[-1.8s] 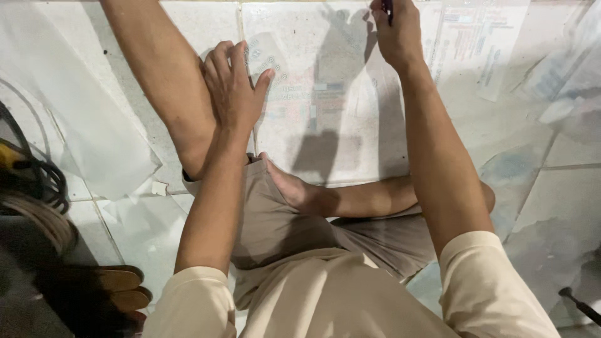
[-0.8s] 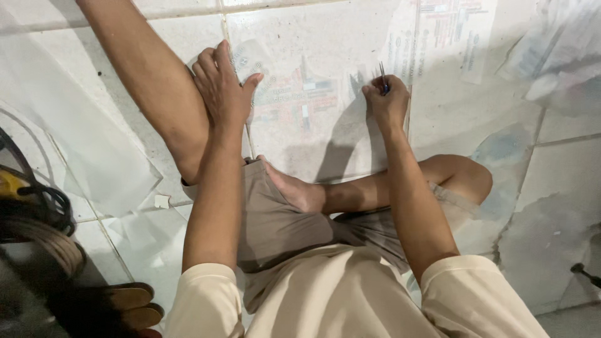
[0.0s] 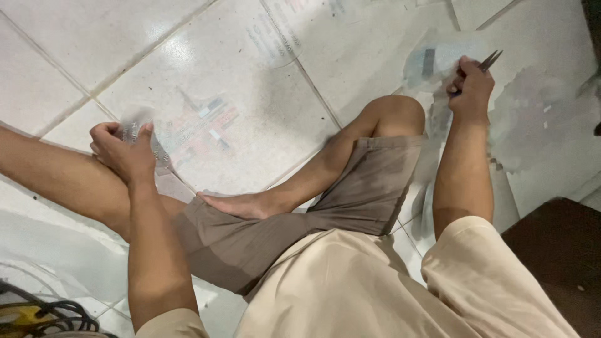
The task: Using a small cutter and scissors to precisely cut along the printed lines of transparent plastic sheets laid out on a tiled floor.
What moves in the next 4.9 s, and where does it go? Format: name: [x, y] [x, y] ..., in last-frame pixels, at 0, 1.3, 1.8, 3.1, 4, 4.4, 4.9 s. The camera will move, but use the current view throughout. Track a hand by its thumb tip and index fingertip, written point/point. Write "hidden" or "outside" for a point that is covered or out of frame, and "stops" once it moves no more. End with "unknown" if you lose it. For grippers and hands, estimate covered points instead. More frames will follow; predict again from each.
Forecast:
blue-handled thread snips: [486, 64] [541, 116] [498, 186] [312, 74] [530, 141] [445, 4] outside
plastic cutout with cross-shaped print: [202, 127] [202, 127] [202, 127] [257, 103] [530, 113] hidden hidden
round plastic cutout with dark text: [143, 139] [479, 121] [454, 214] hidden hidden hidden hidden
left hand: [151, 124]/[118, 128] [243, 162]/[233, 149] [210, 158]/[197, 145] [217, 166]/[190, 146] [226, 194]/[200, 181] [191, 210]/[145, 206] [182, 210]/[143, 206]
right hand: [462, 58]/[466, 67] [513, 117]/[519, 121] [479, 192]/[483, 192] [306, 81]/[307, 83] [521, 130]/[525, 134] outside outside

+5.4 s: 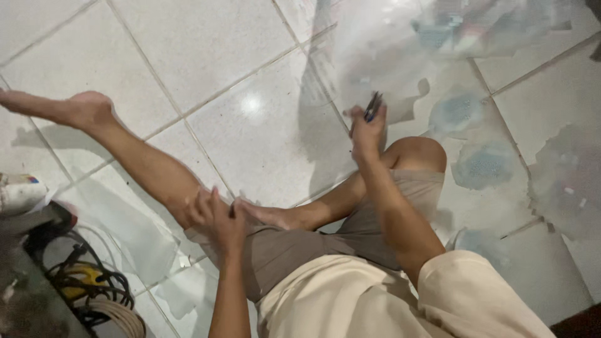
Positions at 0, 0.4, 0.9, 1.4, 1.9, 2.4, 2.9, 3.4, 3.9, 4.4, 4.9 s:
blue-handled thread snips: [373, 107] [325, 170] [329, 158] [320, 104] [336, 126] [328, 123] [319, 115] [314, 95] [300, 84] [325, 85] [353, 115]
large printed transparent plastic sheet: [376, 61] [271, 115] [244, 123] [221, 112] [245, 124] [252, 121] [254, 122] [253, 124] [248, 125] [243, 121] [255, 123]
left hand: [236, 200]/[214, 188] [278, 167]/[264, 146] [258, 165]/[240, 146] [251, 125]/[230, 109] [311, 109]/[293, 89] [308, 114]/[297, 90] [312, 112]/[297, 90] [311, 111]/[296, 89] [313, 113]/[296, 89] [300, 113]/[285, 90] [337, 88]/[330, 61]
right hand: [355, 104]/[370, 99] [318, 175]/[323, 159] [318, 162]/[328, 162] [331, 111]/[321, 93] [333, 120]/[328, 124] [329, 122]/[324, 133] [324, 119]/[320, 130] [320, 97]/[317, 110] [307, 81]/[318, 91] [324, 87]/[331, 74] [361, 115]/[353, 128]

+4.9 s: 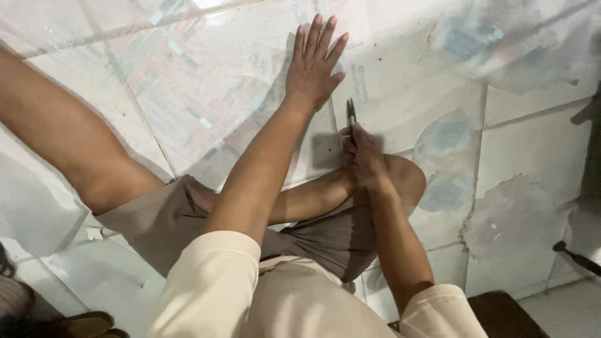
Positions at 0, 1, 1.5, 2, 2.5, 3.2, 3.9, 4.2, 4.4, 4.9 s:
blue-handled thread snips: [351, 117] [348, 108] [344, 108] [344, 105] [343, 94] [342, 82] [348, 72] [361, 62] [397, 64] outside
large printed transparent plastic sheet: [221, 84] [224, 86] [224, 86] [222, 85] [226, 87] [226, 87] [189, 67] [153, 59] [151, 48] [151, 51]
left hand: [343, 73]/[347, 33] [342, 84]/[344, 38] [341, 85]/[344, 37] [341, 85]/[343, 37] [341, 85]/[343, 37] [341, 86]/[349, 42] [340, 83]/[349, 43] [328, 85]/[348, 45] [339, 88]/[350, 46] [323, 97]/[324, 58]
right hand: [361, 121]/[346, 133] [351, 115]/[344, 130] [349, 116]/[339, 129] [349, 112]/[339, 125] [349, 105]/[342, 121] [345, 91]/[332, 103] [349, 77]/[334, 84] [366, 65]/[352, 71] [399, 63]/[384, 63] outside/[375, 8]

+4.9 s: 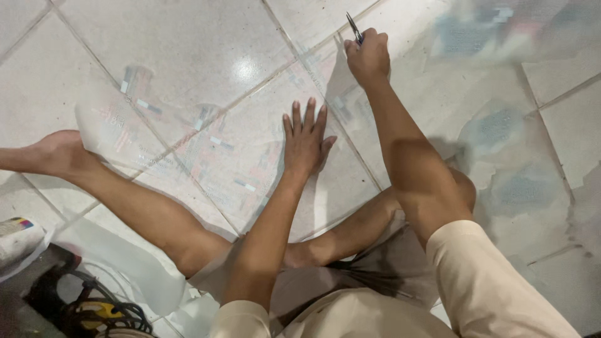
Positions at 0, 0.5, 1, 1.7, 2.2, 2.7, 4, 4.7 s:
blue-handled thread snips: [355, 30] [417, 49] outside [421, 123] [396, 121] [527, 136] [552, 314] [313, 208]
large printed transparent plastic sheet: [202, 146] [190, 137] [190, 137] [190, 137] [190, 137] [190, 137] [190, 137] [261, 141]
jagged printed plastic cutout: [343, 89] [352, 95] outside hidden hidden hidden hidden hidden
round plastic cutout with dark text: hidden hidden [295, 104] [295, 104] [305, 106] [300, 118] [497, 278] hidden
small plastic label cutout: hidden hidden [368, 112] [368, 112] [368, 112] [477, 136] hidden hidden
left hand: [335, 138]/[323, 108] [312, 142]/[301, 115] [282, 204]/[263, 183] [276, 178]/[266, 164] [293, 107]/[275, 84] [292, 118]/[288, 111] [257, 213]/[249, 199] [284, 215]/[266, 191]
right hand: [350, 42]/[358, 48] [391, 67]/[405, 71] outside [422, 127]/[417, 124] [377, 128]/[389, 130] [492, 132]/[499, 140] [533, 305]/[537, 311] [316, 219]/[312, 209]

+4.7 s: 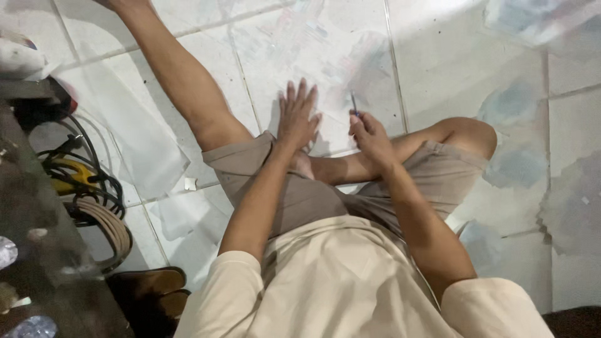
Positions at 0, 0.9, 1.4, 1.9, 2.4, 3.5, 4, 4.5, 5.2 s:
blue-handled thread snips: [355, 107] [356, 112] [351, 97] [346, 87] [344, 76] [341, 46] [345, 17] [346, 11] [318, 92]
left hand: [320, 114]/[312, 83] [319, 68]/[311, 39] [333, 70]/[322, 40] [337, 78]/[323, 40] [336, 77]/[325, 40] [333, 75]/[323, 39] [335, 77]/[324, 39] [341, 33]/outside [280, 86]/[271, 50]
right hand: [356, 116]/[351, 111] [359, 110]/[348, 120] [358, 97]/[345, 109] [353, 91]/[345, 106] [351, 77]/[342, 93] [347, 47]/[336, 57] [354, 16]/[347, 34] [354, 11]/[350, 32] [324, 91]/[320, 109]

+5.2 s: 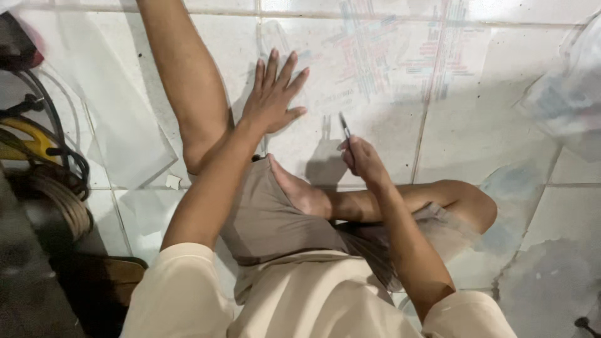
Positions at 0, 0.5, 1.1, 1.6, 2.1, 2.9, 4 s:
blue-handled thread snips: [346, 130] [326, 135] [322, 126] [321, 114] [318, 106] [319, 53] [355, 104]
large printed transparent plastic sheet: [343, 61] [329, 62] [326, 66] [325, 66] [322, 64] [314, 49] [284, 63]
left hand: [304, 105]/[306, 62] [313, 118]/[302, 72] [313, 124]/[303, 72] [313, 125]/[303, 71] [316, 120]/[302, 71] [312, 124]/[321, 80] [284, 101]/[256, 47]
right hand: [353, 132]/[343, 147] [332, 137]/[324, 152] [329, 132]/[319, 149] [328, 119]/[323, 136] [326, 106]/[316, 123] [328, 54]/[326, 76] [359, 117]/[357, 103]

